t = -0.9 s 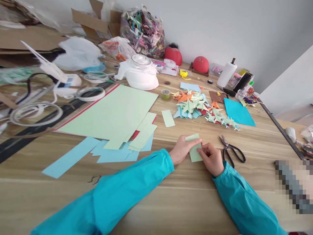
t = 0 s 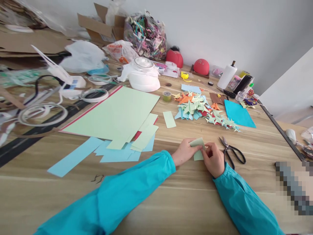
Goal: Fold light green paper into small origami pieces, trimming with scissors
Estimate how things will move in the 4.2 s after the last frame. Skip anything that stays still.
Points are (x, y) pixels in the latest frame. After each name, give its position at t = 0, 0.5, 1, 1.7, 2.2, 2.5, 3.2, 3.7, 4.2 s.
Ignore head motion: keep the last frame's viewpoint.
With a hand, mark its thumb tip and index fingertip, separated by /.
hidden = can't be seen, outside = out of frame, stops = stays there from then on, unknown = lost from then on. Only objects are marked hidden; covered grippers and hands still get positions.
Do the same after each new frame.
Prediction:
small folded light green paper: (198, 148) (198, 147) (203, 155) (207, 154) (207, 153) (202, 152) (202, 154) (204, 151) (201, 147)
left hand: (205, 146)/(202, 148) (204, 145)/(202, 148) (209, 149)/(208, 152) (201, 151)/(202, 150) (203, 150)/(204, 147) (202, 145)/(205, 144) (201, 146)/(202, 148) (197, 139)/(197, 144) (193, 131)/(193, 136)
right hand: (203, 149)/(204, 146) (202, 148)/(204, 146) (171, 179)/(159, 168) (166, 201)/(153, 194) (208, 150)/(206, 140) (204, 147)/(202, 148) (204, 147)/(201, 149) (207, 145)/(206, 148) (208, 145)/(208, 150)

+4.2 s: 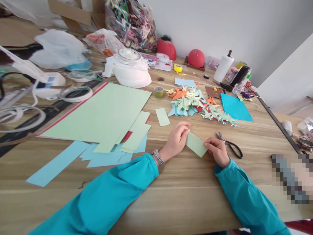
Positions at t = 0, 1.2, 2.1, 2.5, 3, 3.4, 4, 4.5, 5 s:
small folded light green paper: (197, 144) (197, 138) (197, 136) (197, 136) (197, 138) (197, 139) (194, 137) stops
left hand: (188, 129)/(188, 134) (184, 123)/(187, 127) (199, 138)/(193, 145) (198, 137)/(195, 145) (199, 138)/(195, 143) (200, 140)/(199, 137) (198, 134)/(199, 130) (198, 135)/(200, 130) (198, 138)/(199, 133)
right hand: (204, 143)/(204, 147) (207, 137)/(205, 143) (203, 139)/(201, 144) (203, 138)/(201, 145) (201, 140)/(200, 143) (201, 138)/(198, 143) (196, 141)/(193, 138) (199, 139)/(194, 137) (204, 138)/(197, 144)

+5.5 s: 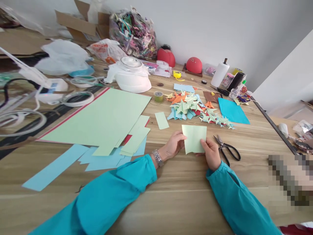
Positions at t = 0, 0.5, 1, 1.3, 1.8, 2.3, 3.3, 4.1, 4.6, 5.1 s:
small folded light green paper: (194, 139) (194, 140) (195, 144) (196, 143) (199, 140) (198, 142) (197, 144) (195, 149) stops
left hand: (188, 138)/(194, 134) (189, 134)/(195, 130) (195, 138)/(194, 136) (196, 139)/(195, 135) (195, 140)/(195, 138) (194, 138)/(195, 136) (198, 143)/(197, 144) stops

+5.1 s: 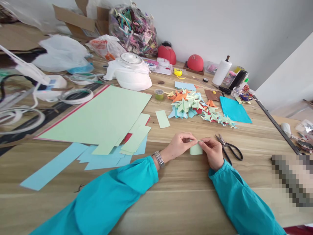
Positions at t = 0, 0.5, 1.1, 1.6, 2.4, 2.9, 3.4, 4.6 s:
left hand: (198, 142)/(197, 144) (199, 142)/(198, 144) (200, 142)/(194, 144) (199, 139)/(194, 143) (198, 141)/(199, 145) (199, 145)/(192, 151) (199, 140)/(193, 147) (199, 141)/(190, 149)
right hand: (199, 143)/(199, 142) (199, 142)/(200, 142) (201, 141)/(201, 144) (201, 141)/(202, 143) (199, 143)/(200, 144) (196, 146)/(199, 150) (201, 142)/(203, 146) (205, 140)/(207, 143)

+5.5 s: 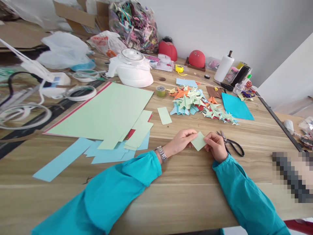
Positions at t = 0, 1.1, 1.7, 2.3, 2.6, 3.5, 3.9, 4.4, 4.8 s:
small folded light green paper: (199, 141) (202, 146) (200, 144) (193, 145) (192, 139) (196, 147) (197, 148) (199, 148) (203, 143)
left hand: (199, 135)/(197, 140) (198, 140)/(195, 146) (200, 139)/(197, 143) (197, 135)/(195, 139) (195, 131)/(192, 135) (198, 136)/(197, 141) (198, 138)/(195, 144) stops
right hand: (204, 137)/(206, 142) (203, 136)/(203, 141) (203, 135)/(204, 140) (201, 143)/(201, 148) (200, 140)/(200, 146) (198, 140)/(200, 146) (198, 140)/(199, 146) (199, 140)/(198, 144) (203, 136)/(202, 141)

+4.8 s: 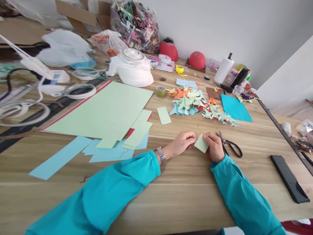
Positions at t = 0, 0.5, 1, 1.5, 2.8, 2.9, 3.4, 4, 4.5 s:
small folded light green paper: (202, 144) (198, 150) (203, 144) (199, 146) (195, 144) (195, 144) (193, 142) (197, 136) (199, 133)
left hand: (197, 139)/(194, 144) (199, 141)/(194, 147) (198, 141)/(194, 146) (199, 139)/(194, 144) (197, 134)/(195, 139) (197, 133)/(194, 138) (197, 131)/(194, 136) (200, 140)/(198, 141) (199, 138)/(196, 120)

